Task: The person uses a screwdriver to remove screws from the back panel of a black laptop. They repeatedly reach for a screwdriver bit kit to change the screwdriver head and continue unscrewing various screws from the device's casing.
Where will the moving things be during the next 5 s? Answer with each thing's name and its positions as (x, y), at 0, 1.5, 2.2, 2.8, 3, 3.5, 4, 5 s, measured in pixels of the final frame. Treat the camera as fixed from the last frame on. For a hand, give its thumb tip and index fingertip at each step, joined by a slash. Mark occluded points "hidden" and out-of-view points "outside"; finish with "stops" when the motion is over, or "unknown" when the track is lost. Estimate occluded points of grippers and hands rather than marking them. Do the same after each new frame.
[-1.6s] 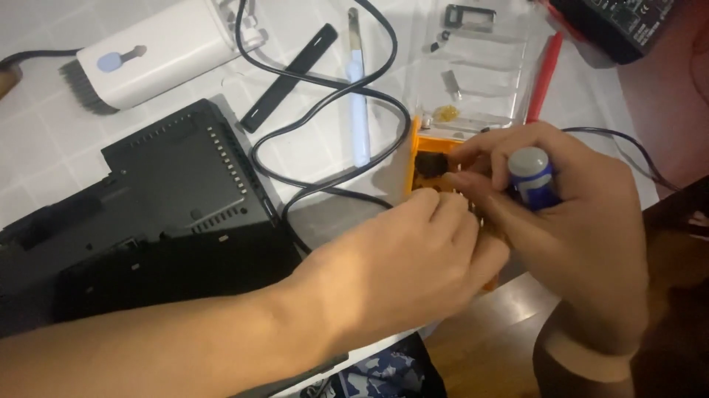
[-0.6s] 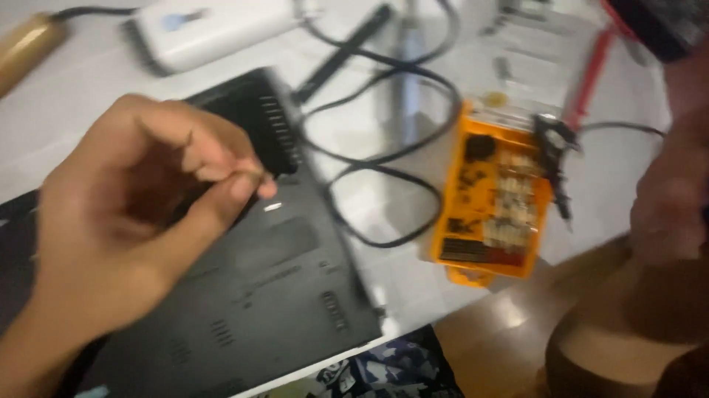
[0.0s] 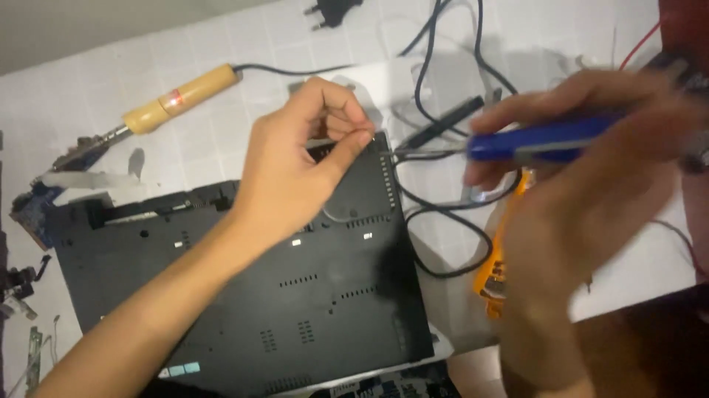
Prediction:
blue and gray screwdriver: (532, 143) (537, 111) (520, 133) (527, 112) (535, 117) (522, 49) (410, 51) (422, 99)
left hand: (363, 136)/(356, 126) (368, 127)/(372, 132) (366, 130)/(367, 131) (363, 136)/(369, 137) (369, 141)/(377, 128) (387, 134)/(400, 118) (382, 138)/(395, 130) (398, 113)/(387, 31)
right hand: (627, 115)/(553, 95) (590, 70)/(553, 107) (574, 97)/(551, 115) (574, 83)/(563, 93) (620, 70)/(572, 97) (478, 58)/(493, 33) (399, 77)/(384, 38) (381, 145)/(408, 93)

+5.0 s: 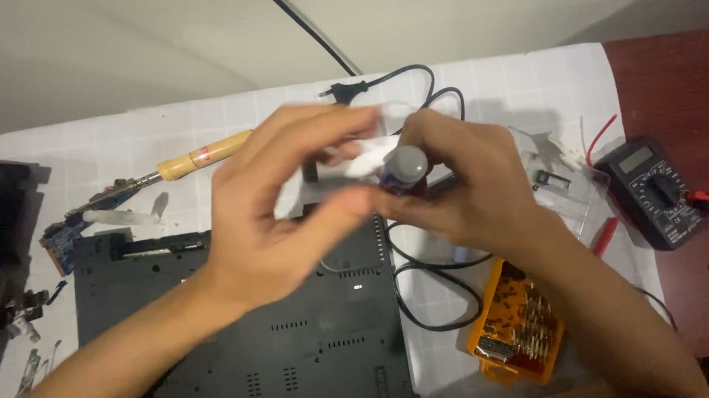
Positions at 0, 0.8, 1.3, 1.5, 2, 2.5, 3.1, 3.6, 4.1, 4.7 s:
blue and gray screwdriver: (402, 170) (415, 166) (424, 163) (403, 155) hidden hidden (400, 157) (396, 156) (402, 180) hidden
left hand: (376, 184)/(370, 127) (428, 152)/(459, 125) (422, 165)/(448, 134) (432, 172)/(454, 129) (443, 162)/(465, 131) (424, 168)/(468, 151) (419, 156)/(463, 150) (438, 179)/(463, 145) (450, 208)/(465, 165) (449, 172)/(482, 143)
right hand: (368, 203)/(392, 164) (384, 197)/(417, 161) (394, 211)/(372, 156) (388, 185)/(373, 159) (391, 186)/(414, 138) (395, 205)/(402, 167) (398, 190)/(382, 160) (402, 177)/(381, 83) (409, 191)/(442, 175) (373, 179)/(376, 156)

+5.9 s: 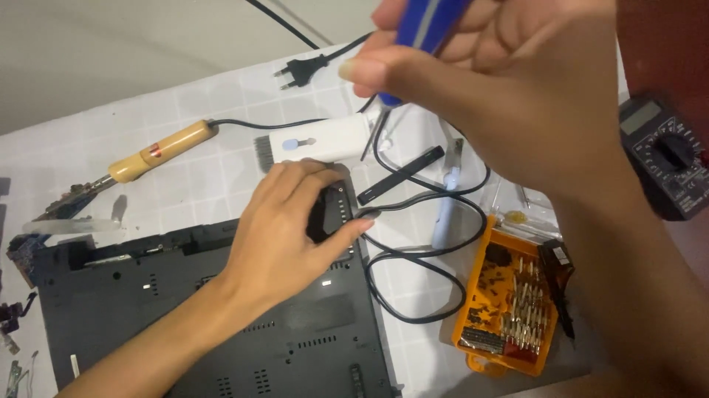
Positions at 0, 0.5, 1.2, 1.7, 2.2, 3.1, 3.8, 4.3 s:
blue and gray screwdriver: (419, 33) (387, 54) (353, 91) (356, 121) (306, 150) (292, 179) (290, 186) (299, 161)
right hand: (352, 58)/(383, 23) (327, 97)/(352, 69) (304, 134)/(322, 108) (295, 163)/(322, 100) (322, 146)/(254, 123) (299, 185)/(265, 111) (307, 196)/(261, 139) (302, 162)/(271, 120)

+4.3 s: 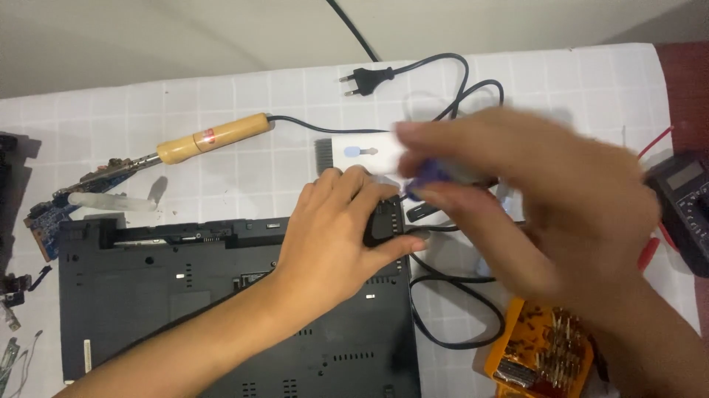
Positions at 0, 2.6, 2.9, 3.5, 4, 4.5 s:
blue and gray screwdriver: (430, 175) hidden (568, 194) (394, 143) (433, 123) (436, 122)
left hand: (423, 242)/(394, 190) (424, 233)/(399, 181) (428, 242)/(403, 185) (410, 202)/(424, 203) (407, 195)/(413, 205) (404, 195)/(413, 198)

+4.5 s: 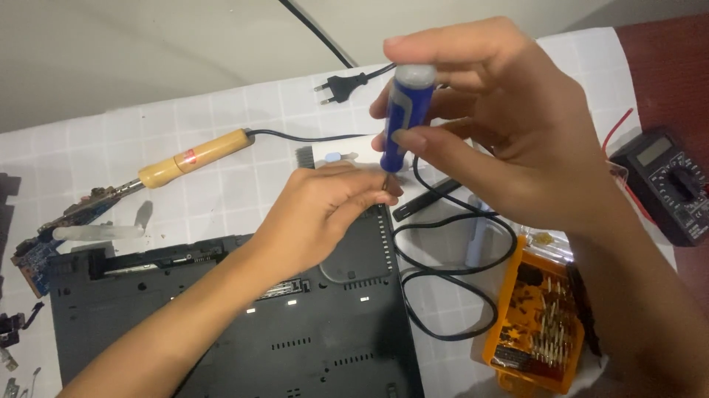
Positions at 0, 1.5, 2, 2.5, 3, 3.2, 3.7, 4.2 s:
blue and gray screwdriver: (403, 124) (388, 188) (382, 191) (376, 195) (379, 174) (390, 191) (398, 185) (383, 188)
left hand: (385, 196)/(395, 197) (364, 201)/(378, 179) (392, 214)/(422, 220) (384, 207)/(397, 213) (375, 196)/(392, 187) (402, 229)/(418, 178) (379, 202)/(404, 197) (382, 206)/(396, 176)
right hand: (402, 137)/(402, 54) (352, 198)/(337, 131) (426, 250)/(350, 188) (416, 215)/(340, 160) (407, 182)/(346, 118) (345, 231)/(364, 162) (406, 184)/(359, 179) (390, 202)/(356, 175)

